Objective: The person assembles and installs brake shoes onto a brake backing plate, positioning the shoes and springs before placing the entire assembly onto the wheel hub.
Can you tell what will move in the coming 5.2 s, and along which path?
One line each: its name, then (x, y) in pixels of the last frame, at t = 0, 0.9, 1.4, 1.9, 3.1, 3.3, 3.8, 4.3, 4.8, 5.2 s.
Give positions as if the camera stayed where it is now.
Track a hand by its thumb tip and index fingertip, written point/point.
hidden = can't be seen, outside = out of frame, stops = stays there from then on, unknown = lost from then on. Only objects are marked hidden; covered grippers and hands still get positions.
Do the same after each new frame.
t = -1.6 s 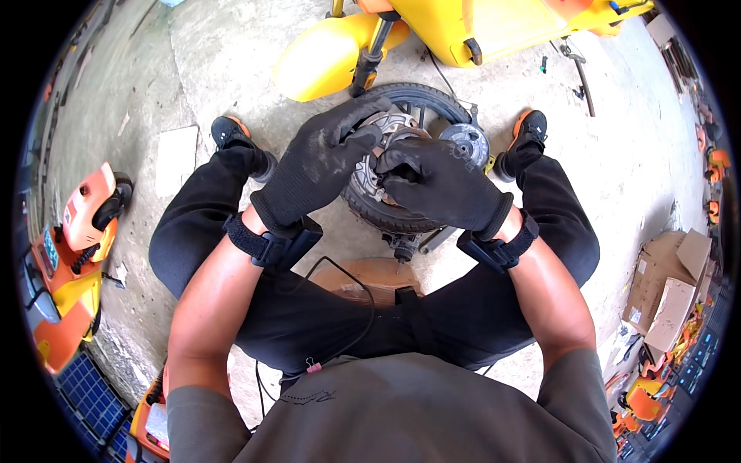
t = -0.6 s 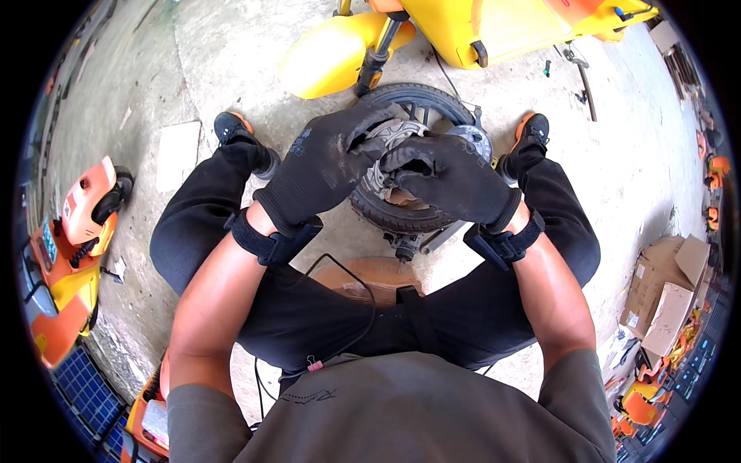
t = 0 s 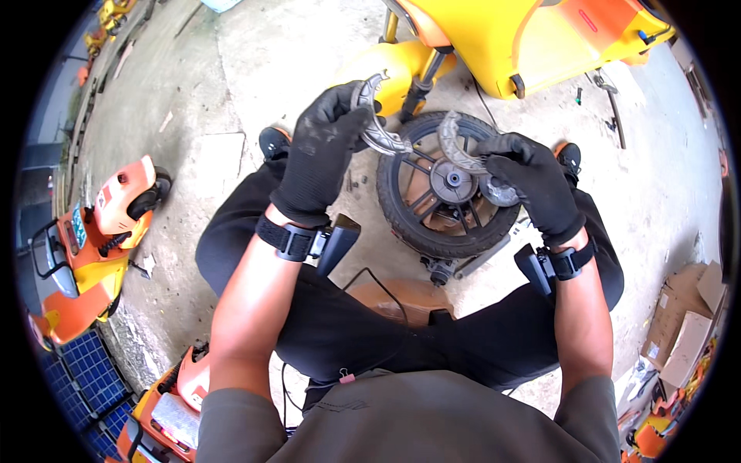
curved silver brake shoe: (370, 123) (394, 153) (360, 225) (374, 209) stops
curved silver brake shoe: (450, 148) (467, 140) (455, 147) (451, 150) (399, 122) (406, 126) (423, 140) (425, 145) (430, 155) (427, 153)
left hand: (365, 113)/(372, 97) (374, 130)/(372, 121) (343, 203)/(340, 199) (355, 194)/(347, 187) (402, 138)/(410, 120) (407, 140)/(416, 124) (418, 150)/(423, 133) (416, 153)/(426, 136) (426, 152)/(433, 138) (412, 175)/(434, 143)
right hand: (493, 162)/(479, 149) (508, 148)/(492, 136) (489, 154)/(479, 146) (483, 157)/(474, 151) (479, 163)/(478, 125) (468, 169)/(466, 131) (476, 161)/(464, 143) (478, 163)/(464, 146) (471, 164)/(458, 146) (478, 158)/(468, 150)

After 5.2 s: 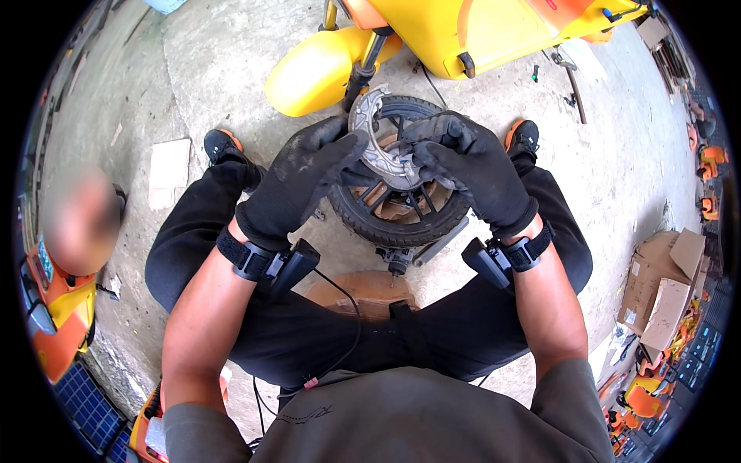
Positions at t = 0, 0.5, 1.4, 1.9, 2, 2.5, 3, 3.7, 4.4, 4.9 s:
curved silver brake shoe: (367, 145) (366, 139) (375, 155) (373, 159) (373, 160) (363, 153) (362, 147) (359, 147) stops
left hand: (352, 170)/(374, 134) (333, 164)/(362, 132) (371, 168)/(384, 122) (375, 158)/(384, 123) (373, 159)/(384, 122) (358, 152)/(374, 116) (351, 164)/(365, 117) (341, 163)/(361, 139) (346, 158)/(360, 135) (343, 154)/(359, 129)
right hand: (424, 145)/(413, 137) (429, 146)/(416, 133) (421, 149)/(404, 132) (427, 144)/(409, 146) (426, 148)/(409, 143) (406, 175)/(388, 159) (413, 175)/(393, 163) (413, 168)/(393, 161) (409, 178)/(391, 164) (409, 174)/(396, 163)

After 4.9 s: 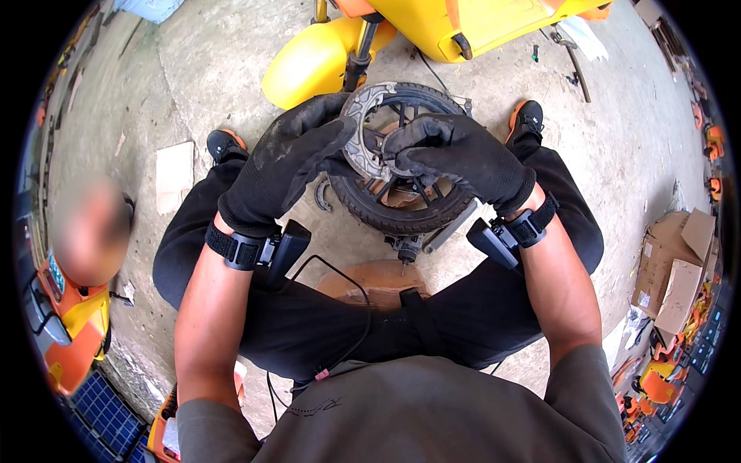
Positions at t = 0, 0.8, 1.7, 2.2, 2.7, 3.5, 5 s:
curved silver brake shoe: (352, 132) (363, 122) (372, 122) (366, 118) (362, 119) (357, 124) (356, 126)
left hand: (339, 141)/(354, 116) (358, 148)/(362, 113) (354, 159)/(389, 128) (344, 143)/(353, 111) (352, 132)/(364, 114) (340, 129)/(361, 113) (334, 128)/(353, 112)
right hand: (409, 157)/(394, 148) (414, 135)/(397, 137) (411, 138)/(392, 140) (406, 148)/(396, 127) (402, 153)/(389, 127) (422, 119)/(404, 122) (417, 140)/(396, 132)

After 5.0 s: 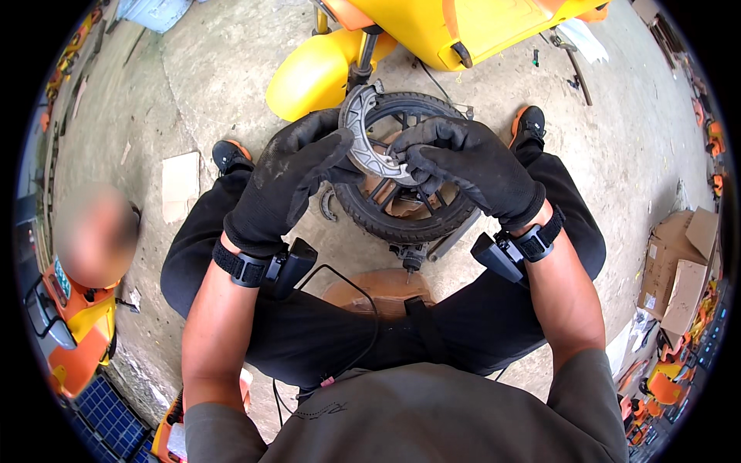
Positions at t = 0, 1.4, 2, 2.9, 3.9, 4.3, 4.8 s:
curved silver brake shoe: (358, 139) (369, 155) (366, 153) (365, 151) (367, 152) (366, 152) (358, 147)
small black brake spring: (396, 156) hidden (421, 194) (421, 194) (429, 195) (426, 194) hidden
left hand: (336, 142)/(355, 125) (353, 172)/(367, 149) (355, 158)/(368, 139) (351, 147)/(363, 128) (354, 174)/(368, 144) (356, 155)/(367, 135) (348, 146)/(364, 124)
right hand: (418, 152)/(397, 144) (418, 140)/(402, 132) (423, 137)/(409, 124) (420, 137)/(410, 127) (400, 150)/(386, 141) (406, 147)/(398, 154) (416, 147)/(399, 135)

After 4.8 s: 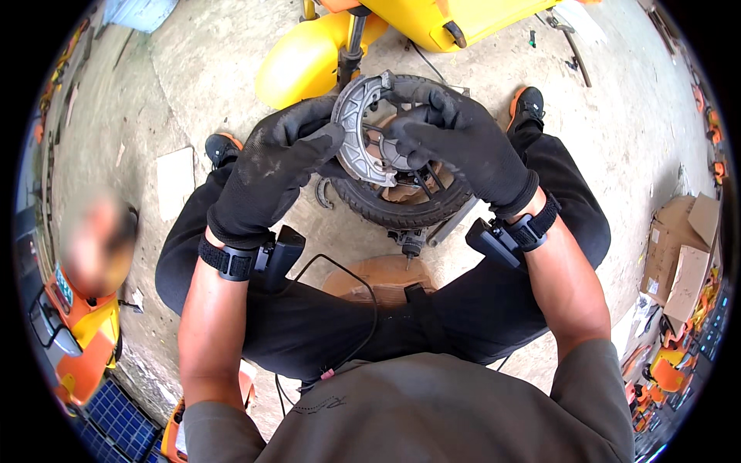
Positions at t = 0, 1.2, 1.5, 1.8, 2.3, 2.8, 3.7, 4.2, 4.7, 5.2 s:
right hand: (408, 128)/(390, 117) (402, 166)/(379, 148) (406, 158)/(386, 143) (402, 152)/(378, 133) (401, 165)/(377, 142) (399, 163)/(379, 144) (397, 128)/(384, 109) (403, 119)/(394, 110) (409, 115)/(394, 114) (407, 118)/(389, 124)

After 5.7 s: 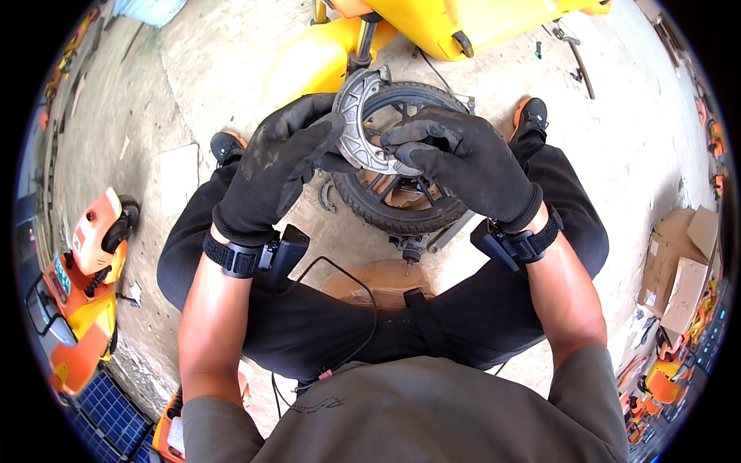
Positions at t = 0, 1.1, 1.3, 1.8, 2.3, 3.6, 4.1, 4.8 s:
curved silver brake shoe: (350, 130) (357, 134) (361, 138) (366, 142) (368, 143) (353, 132) (340, 138) (285, 138)
left hand: (336, 119)/(354, 107) (341, 121)/(361, 113) (342, 125)/(362, 118) (351, 129)/(365, 120) (356, 137)/(367, 121) (340, 128)/(356, 112) (330, 150)/(336, 121) (306, 167)/(316, 140)
right hand: (409, 157)/(391, 139) (422, 129)/(414, 106) (421, 127)/(412, 109) (424, 126)/(416, 109) (421, 126)/(414, 111) (401, 141)/(376, 144) (394, 153)/(377, 151) (324, 137)/(322, 147)

